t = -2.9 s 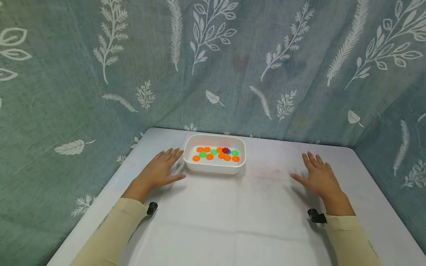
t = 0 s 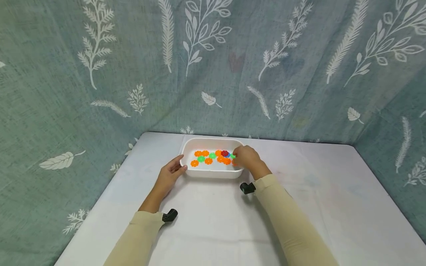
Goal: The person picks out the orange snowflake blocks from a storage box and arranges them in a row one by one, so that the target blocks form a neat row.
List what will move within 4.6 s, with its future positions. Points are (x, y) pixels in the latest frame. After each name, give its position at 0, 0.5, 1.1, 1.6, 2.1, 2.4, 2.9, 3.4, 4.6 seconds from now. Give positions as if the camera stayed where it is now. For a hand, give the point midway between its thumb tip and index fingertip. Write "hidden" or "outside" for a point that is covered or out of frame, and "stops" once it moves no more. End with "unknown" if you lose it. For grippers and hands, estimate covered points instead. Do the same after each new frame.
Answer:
orange snowflake block: (234, 162) (233, 162) (232, 162) (230, 160) (234, 151) (237, 149) (243, 149) (252, 151) (254, 157)
right hand: (226, 158) (228, 162) (226, 163) (224, 159) (228, 150) (232, 148) (239, 147) (247, 149) (249, 155)

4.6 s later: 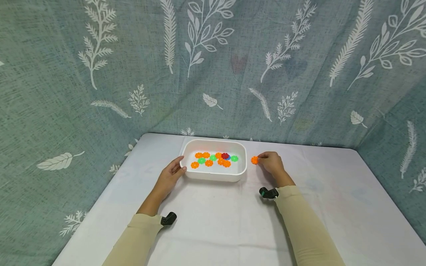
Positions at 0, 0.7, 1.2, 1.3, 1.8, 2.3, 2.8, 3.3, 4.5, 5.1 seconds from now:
orange snowflake block: (227, 164) (227, 164) (227, 164) (227, 164) (227, 164) (227, 164) (227, 164) (224, 164) (221, 166) (218, 163)
right hand: (250, 158) (251, 158) (249, 153) (247, 151) (232, 145) (218, 148) (214, 156) (217, 161) (213, 164) (211, 160)

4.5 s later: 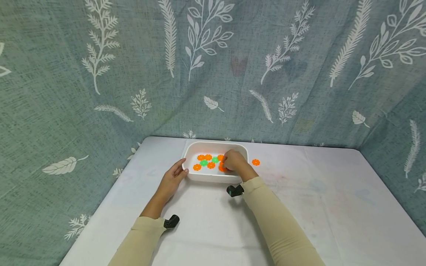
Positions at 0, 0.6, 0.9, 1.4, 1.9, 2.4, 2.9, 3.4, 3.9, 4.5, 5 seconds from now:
orange snowflake block: (223, 168) (220, 165) (219, 162) (224, 158) (234, 157) (244, 156) (254, 158) (261, 160) (267, 161) stops
right hand: (215, 166) (213, 162) (214, 160) (219, 156) (228, 154) (239, 154) (248, 156) (255, 159) (261, 160) stops

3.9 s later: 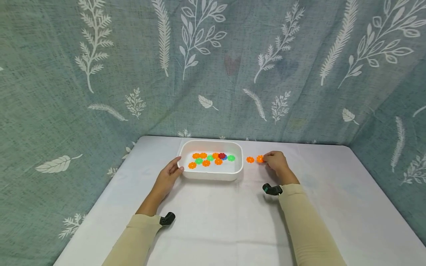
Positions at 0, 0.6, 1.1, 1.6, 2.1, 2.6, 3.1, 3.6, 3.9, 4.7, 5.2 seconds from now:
right hand: (255, 157) (256, 158) (256, 160) (252, 161) (252, 161) (255, 157) (245, 151) (227, 147) (219, 147) (210, 154) (212, 161)

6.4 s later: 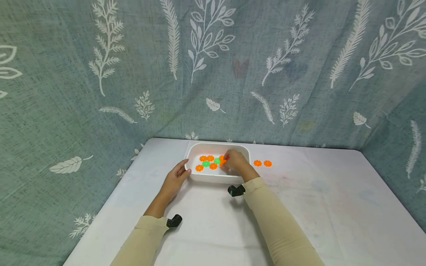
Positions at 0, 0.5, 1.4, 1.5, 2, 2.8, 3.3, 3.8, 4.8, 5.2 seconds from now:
orange snowflake block: (223, 163) (224, 157) (248, 152) (250, 152) (260, 152) (262, 152) (271, 154) (275, 158) (277, 163) (277, 164)
right hand: (216, 164) (217, 157) (240, 152) (242, 152) (252, 151) (255, 151) (263, 155) (268, 158) (270, 163) (271, 165)

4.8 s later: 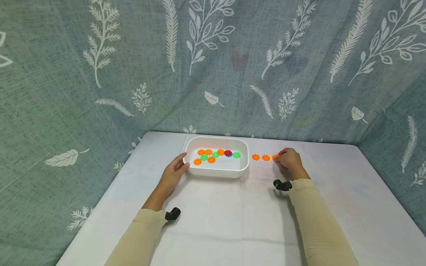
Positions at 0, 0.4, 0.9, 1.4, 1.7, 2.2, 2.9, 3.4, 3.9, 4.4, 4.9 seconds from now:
right hand: (269, 158) (269, 159) (270, 155) (260, 148) (251, 144) (233, 142) (216, 146) (214, 150) (214, 150) (214, 152) (213, 155)

